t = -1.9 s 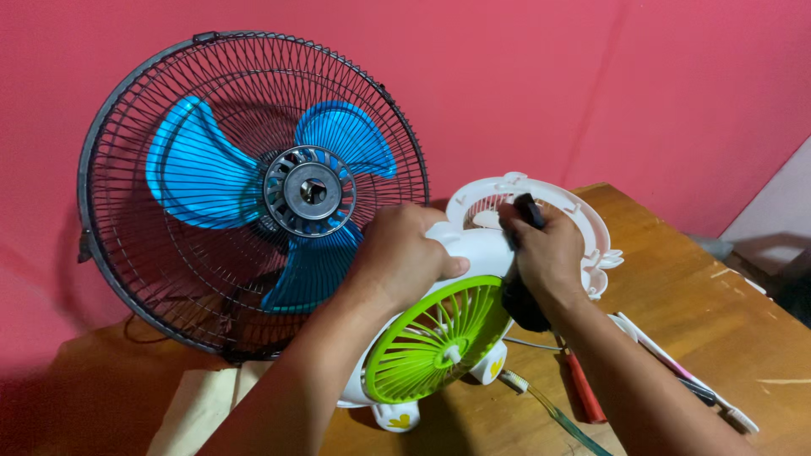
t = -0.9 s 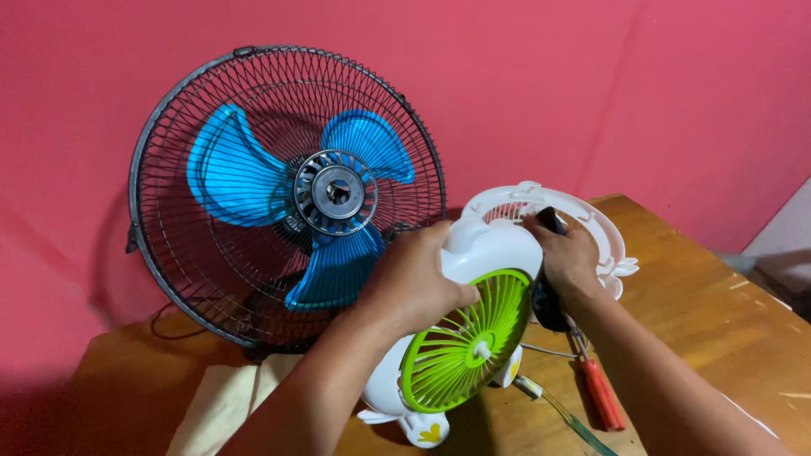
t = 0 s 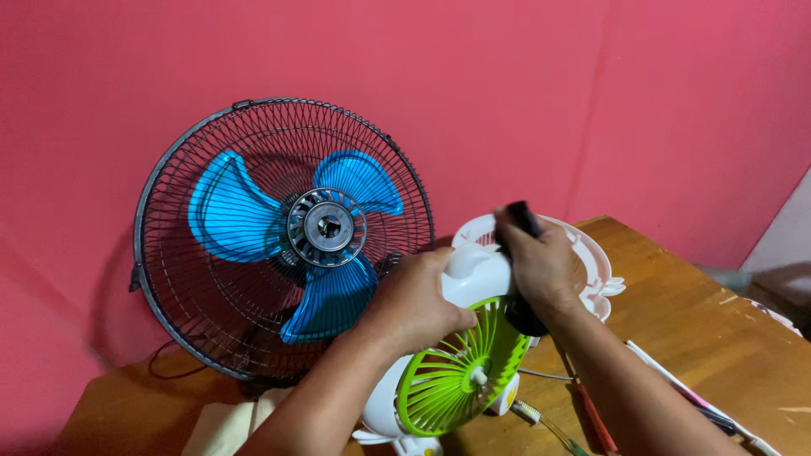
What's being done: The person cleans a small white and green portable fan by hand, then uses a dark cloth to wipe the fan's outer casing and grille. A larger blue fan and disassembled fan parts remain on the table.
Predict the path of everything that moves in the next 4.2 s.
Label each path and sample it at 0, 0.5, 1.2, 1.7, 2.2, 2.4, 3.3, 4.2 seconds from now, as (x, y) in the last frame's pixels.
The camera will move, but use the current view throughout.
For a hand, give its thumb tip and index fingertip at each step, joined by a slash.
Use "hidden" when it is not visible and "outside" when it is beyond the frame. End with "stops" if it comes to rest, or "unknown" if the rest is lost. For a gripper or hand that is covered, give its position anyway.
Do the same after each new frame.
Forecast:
small white and green fan: (451, 352) (450, 352) (438, 341) stops
dark cloth: (522, 272) (538, 212) (487, 299) (477, 290) (478, 293) (485, 316) (489, 285) (478, 319)
left hand: (473, 323)/(469, 273) (471, 321)/(466, 268) (451, 300)/(439, 244) (442, 303)/(438, 242) (445, 306)/(440, 248) (448, 313)/(443, 255) (444, 311)/(446, 262) (456, 301)/(452, 259)
right hand: (498, 208)/(492, 226) (560, 186)/(566, 188) (483, 298)/(491, 284) (471, 293)/(481, 281) (473, 295)/(481, 287) (478, 313)/(483, 300) (479, 287)/(489, 279) (472, 317)/(483, 302)

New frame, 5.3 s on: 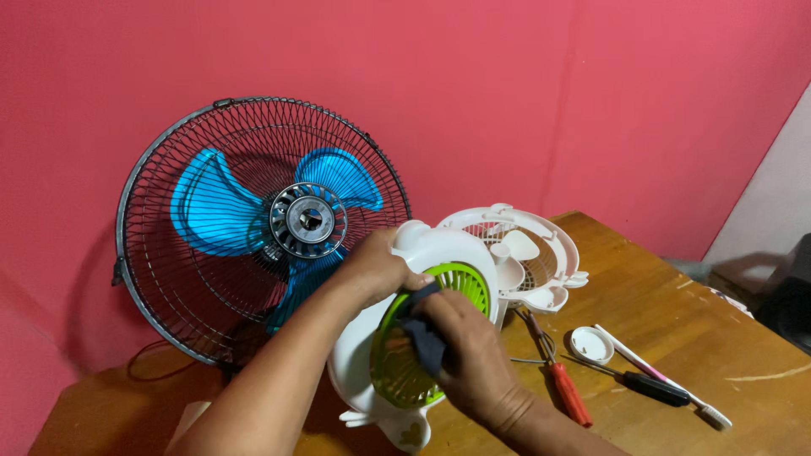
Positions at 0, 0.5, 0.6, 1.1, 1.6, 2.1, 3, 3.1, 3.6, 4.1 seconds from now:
small white and green fan: (416, 327) (418, 327) (417, 328) (417, 329) (418, 330) (427, 335) stops
dark cloth: (422, 332) (405, 386) (415, 407) (458, 323) (467, 325) (458, 247) (494, 249) (518, 257) (515, 251) (511, 243)
left hand: (431, 282)/(434, 248) (431, 288)/(430, 251) (430, 289)/(431, 249) (419, 293)/(415, 243) (420, 294)/(417, 234) (429, 310)/(438, 264) (434, 317)/(443, 258) (433, 314)/(439, 250) (435, 314)/(441, 258) (431, 316)/(436, 268)
right hand: (427, 345)/(419, 319) (427, 392)/(410, 369) (432, 403)/(409, 381) (468, 323)/(470, 286) (477, 302)/(487, 290) (441, 210)/(460, 214) (488, 226)/(489, 234) (495, 228)/(499, 239) (501, 227)/(504, 238) (490, 234)/(493, 241)

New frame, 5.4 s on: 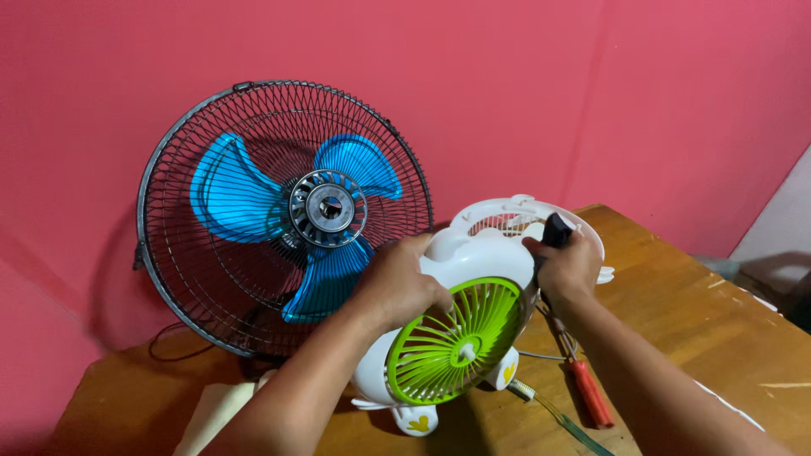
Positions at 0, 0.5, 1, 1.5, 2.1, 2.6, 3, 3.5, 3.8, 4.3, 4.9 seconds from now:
small white and green fan: (446, 329) (441, 333) (442, 331) (443, 333) (445, 332) (448, 332) (449, 328) (456, 333) (457, 332) (473, 336) (482, 340)
dark cloth: (553, 236) (500, 223) (479, 224) (468, 221) (504, 230) (541, 242) (521, 237) (560, 208) (488, 209) (535, 209) (543, 209)
left hand: (450, 304)/(454, 253) (451, 307)/(456, 256) (451, 306)/(454, 257) (451, 306)/(457, 252) (451, 305)/(456, 252) (455, 306)/(459, 257) (470, 308)/(469, 253) (466, 297)/(464, 264) (478, 289)/(466, 260) (499, 289)/(489, 256) (521, 299)/(506, 266)
right hand: (520, 236)/(546, 227) (502, 203)/(499, 227) (467, 210)/(475, 228) (458, 203)/(469, 224) (495, 208)/(500, 231) (525, 225)/(521, 231) (506, 212)/(499, 233) (580, 164)/(560, 181) (463, 201)/(475, 210) (506, 202)/(507, 205) (554, 168)/(536, 203)

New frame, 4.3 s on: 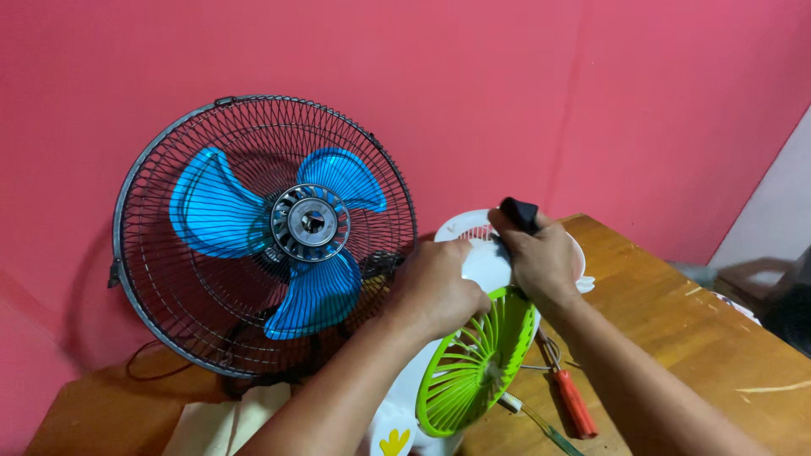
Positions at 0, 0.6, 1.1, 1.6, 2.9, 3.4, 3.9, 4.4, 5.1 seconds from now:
small white and green fan: (459, 347) (467, 350) (458, 347) (464, 348) (453, 339) (450, 340) (439, 354) (448, 354) (455, 348)
dark cloth: (516, 220) (523, 220) (490, 231) (491, 224) (489, 228) (513, 235) (530, 278) (504, 239) (521, 242)
left hand: (482, 300)/(472, 267) (504, 309)/(489, 277) (487, 293)/(480, 275) (489, 303)/(473, 275) (471, 292)/(469, 261) (441, 328)/(432, 285) (425, 332)/(416, 284) (447, 321)/(437, 268) (460, 314)/(443, 268)
right hand: (487, 214)/(489, 217) (531, 181)/(516, 214) (482, 231)/(497, 235) (477, 220)/(487, 224) (469, 215)/(485, 227) (496, 225)/(500, 243) (516, 259)/(511, 267) (480, 222)/(482, 239) (499, 225)/(506, 241)

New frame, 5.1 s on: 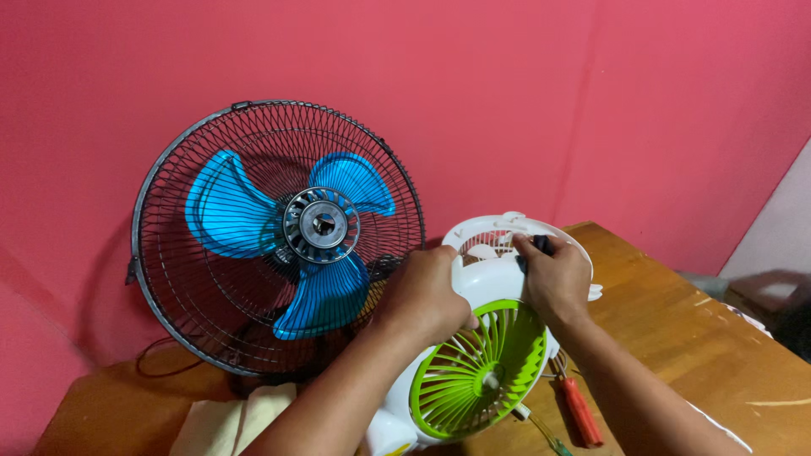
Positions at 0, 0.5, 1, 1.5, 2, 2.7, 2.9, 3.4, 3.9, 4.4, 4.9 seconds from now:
dark cloth: (535, 251) (545, 267) (526, 264) (510, 260) (530, 257) (555, 272) (494, 256) (567, 281) (518, 257) (574, 286) (523, 243)
left hand: (472, 323)/(455, 275) (473, 322)/(455, 275) (470, 329)/(455, 279) (475, 328)/(462, 270) (482, 325)/(467, 276) (478, 325)/(463, 273) (483, 323)/(465, 279) (474, 327)/(459, 267) (481, 329)/(468, 274) (450, 340)/(436, 291) (482, 322)/(471, 283)
right hand: (513, 232)/(519, 249) (537, 240)/(541, 256) (518, 237)/(531, 256) (496, 237)/(512, 258) (516, 235)/(535, 260) (543, 242)/(546, 250) (487, 238)/(499, 252) (545, 257)/(546, 274) (501, 235)/(514, 261) (555, 265)/(551, 274) (509, 218)/(512, 238)

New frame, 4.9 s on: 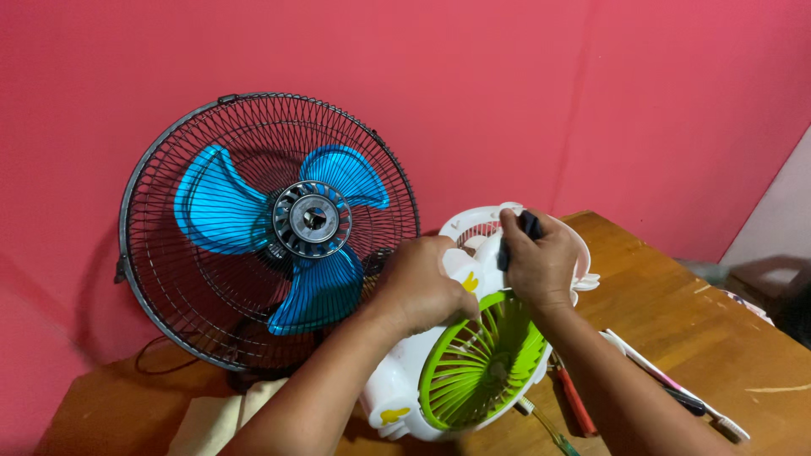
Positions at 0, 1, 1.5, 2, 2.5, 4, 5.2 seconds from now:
dark cloth: (517, 236) (503, 260) (512, 239) (513, 253) (548, 241) (496, 259) (534, 277)
left hand: (477, 314)/(466, 275) (485, 308)/(472, 267) (492, 301)/(471, 256) (497, 303)/(479, 255) (492, 298)/(476, 255) (469, 299)/(454, 264) (472, 305)/(464, 262)
right hand: (503, 211)/(507, 231) (497, 269)/(492, 248) (519, 231)/(519, 230) (497, 252)/(500, 245) (544, 225)/(563, 214) (497, 264)/(508, 255) (532, 258)/(531, 271)

